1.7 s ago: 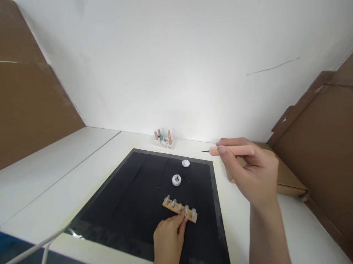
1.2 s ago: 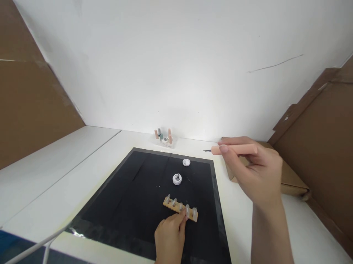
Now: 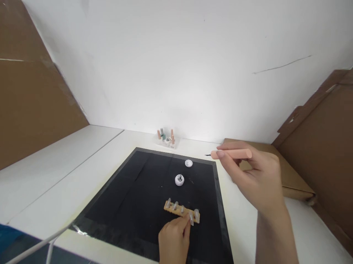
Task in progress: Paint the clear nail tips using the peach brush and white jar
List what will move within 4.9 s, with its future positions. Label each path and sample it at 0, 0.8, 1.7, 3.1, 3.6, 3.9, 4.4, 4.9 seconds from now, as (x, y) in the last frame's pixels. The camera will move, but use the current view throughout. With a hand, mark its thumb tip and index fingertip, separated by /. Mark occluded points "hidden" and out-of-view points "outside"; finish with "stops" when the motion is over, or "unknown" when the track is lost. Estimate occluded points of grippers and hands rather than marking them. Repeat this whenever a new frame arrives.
peach-handled nail brush: (231, 154) (186, 174) (181, 177) (192, 163) (222, 136) (219, 128) (213, 128) (214, 131)
clear nail tip on a metal peg: (191, 218) (185, 224) (181, 217) (172, 147) (177, 129) (175, 131) (183, 144) (189, 151)
left hand: (183, 220)/(191, 218) (185, 223)/(192, 222) (181, 219)/(186, 219) (172, 149)/(175, 152) (180, 131)/(183, 135) (178, 136)/(181, 137) (184, 146)/(188, 147) (189, 151)/(192, 158)
right hand: (220, 152)/(219, 163) (180, 180)/(180, 176) (176, 178)/(176, 173) (192, 165)/(185, 167) (216, 140)/(214, 134) (211, 133)/(210, 127) (207, 123)/(203, 132) (204, 129)/(202, 141)

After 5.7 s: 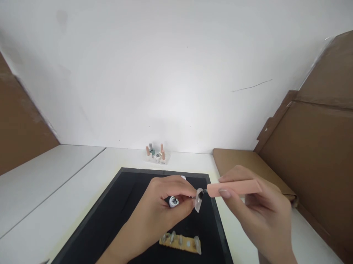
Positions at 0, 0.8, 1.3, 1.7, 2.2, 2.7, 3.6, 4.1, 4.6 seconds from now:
peach-handled nail brush: (232, 188) (240, 183) (233, 196) (245, 199) (241, 200) (237, 201) (248, 203) (238, 186) hidden
clear nail tip on a metal peg: (199, 200) (198, 194) (197, 186) (197, 186) (199, 189) (200, 188) (197, 187) (193, 183) (188, 180)
left hand: (193, 199)/(202, 212) (198, 197)/(202, 207) (202, 195)/(205, 209) (200, 194)/(205, 200) (202, 193)/(206, 201) (202, 191)/(208, 199) (198, 192)/(203, 197) (195, 187)/(199, 193) (192, 181)/(200, 185)
right hand: (219, 187)/(218, 195) (226, 182)/(224, 188) (221, 195)/(217, 195) (230, 196)/(224, 197) (227, 196)/(225, 203) (224, 202)/(216, 200) (232, 199)/(225, 203) (227, 184)/(227, 193) (183, 199)/(183, 198)

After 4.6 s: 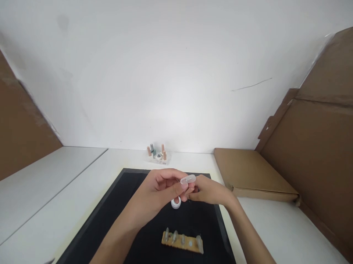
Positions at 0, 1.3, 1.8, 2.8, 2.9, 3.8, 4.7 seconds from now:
peach-handled nail brush: hidden hidden hidden (233, 173) (231, 177) (231, 184) (222, 191)
clear nail tip on a metal peg: (188, 180) (190, 177) (191, 177) (189, 187) (190, 189) (195, 197) (198, 204)
left hand: (191, 180)/(199, 184) (192, 178)/(199, 179) (193, 179)/(200, 180) (193, 191)/(191, 190) (194, 194)/(191, 192) (193, 199)/(195, 200) (193, 206)/(196, 208)

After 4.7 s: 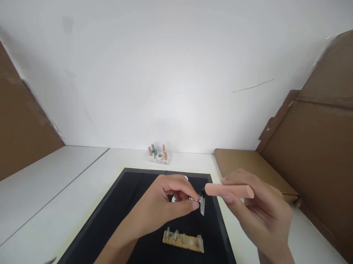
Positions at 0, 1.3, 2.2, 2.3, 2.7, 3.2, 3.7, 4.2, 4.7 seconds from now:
peach-handled nail brush: (227, 191) (226, 197) (228, 205) (229, 198) (234, 212) (246, 223) (249, 215) (245, 195) (246, 184)
clear nail tip on a metal peg: (202, 203) (203, 205) (202, 205) (203, 206) (202, 208) (198, 206) (197, 206) (195, 201) (189, 184)
left hand: (198, 205)/(201, 207) (196, 205)/(202, 208) (197, 203)/(202, 206) (197, 205)/(203, 208) (199, 207)/(202, 210) (203, 206)/(204, 205) (201, 206)/(204, 205) (199, 199)/(203, 199) (194, 185)/(200, 191)
right hand: (218, 190)/(222, 191) (218, 197)/(223, 202) (224, 206)/(222, 206) (222, 204)/(219, 198) (237, 228)/(217, 208) (260, 250)/(223, 212) (264, 249)/(230, 203) (237, 202)/(238, 183) (243, 183)/(232, 186)

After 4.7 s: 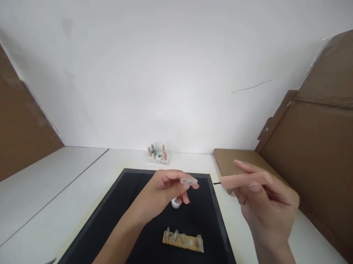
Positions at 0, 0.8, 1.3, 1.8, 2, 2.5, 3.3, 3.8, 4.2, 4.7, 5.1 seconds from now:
peach-handled nail brush: (244, 180) (194, 184) (189, 193) (189, 194) (187, 195) (191, 189) (200, 178) (220, 169) (218, 179) (212, 183) (217, 182)
clear nail tip on a metal peg: (189, 181) (184, 161) (185, 161) (185, 161) (185, 161) (186, 160) (184, 162) (183, 169) (184, 172) (184, 172) (181, 170)
left hand: (194, 182)/(200, 188) (184, 163)/(186, 170) (183, 163)/(184, 170) (182, 162)/(184, 170) (182, 162)/(184, 169) (181, 161)/(185, 168) (182, 165)/(185, 170) (184, 172)/(185, 178) (186, 175)/(187, 182) (186, 176)/(185, 187) (184, 173)/(183, 183)
right hand: (241, 179)/(231, 181) (196, 187)/(191, 192) (185, 201)/(184, 199) (183, 204)/(183, 199) (182, 204)/(182, 199) (177, 206)/(177, 199) (200, 177)/(192, 182) (219, 169)/(214, 165) (218, 183)/(212, 176) (222, 189)/(207, 186) (224, 188)/(210, 186)

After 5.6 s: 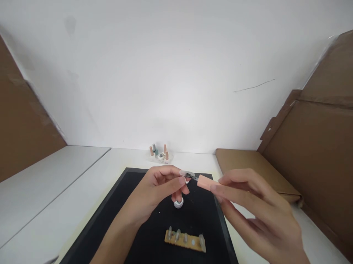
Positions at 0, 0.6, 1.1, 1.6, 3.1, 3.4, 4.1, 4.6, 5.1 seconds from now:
peach-handled nail brush: (216, 188) (213, 190) (221, 189) (220, 189) (230, 189) (236, 188) (241, 192) (235, 189) (234, 192)
clear nail tip on a metal peg: (187, 174) (188, 174) (184, 173) (186, 175) (201, 194) (199, 194) (202, 194) stops
left hand: (189, 177)/(188, 187) (190, 177)/(190, 186) (186, 176)/(187, 182) (187, 179)/(189, 185) (196, 192)/(199, 192) (195, 190)/(198, 190) (197, 190)/(201, 190) (199, 194)/(203, 193) (198, 194)/(204, 193)
right hand: (226, 195)/(207, 189) (224, 197)/(204, 192) (230, 195)/(210, 184) (232, 196)/(211, 187) (227, 185)/(222, 192) (233, 187)/(228, 188) (234, 192)/(231, 192) (229, 189)/(225, 187) (228, 191)/(225, 190)

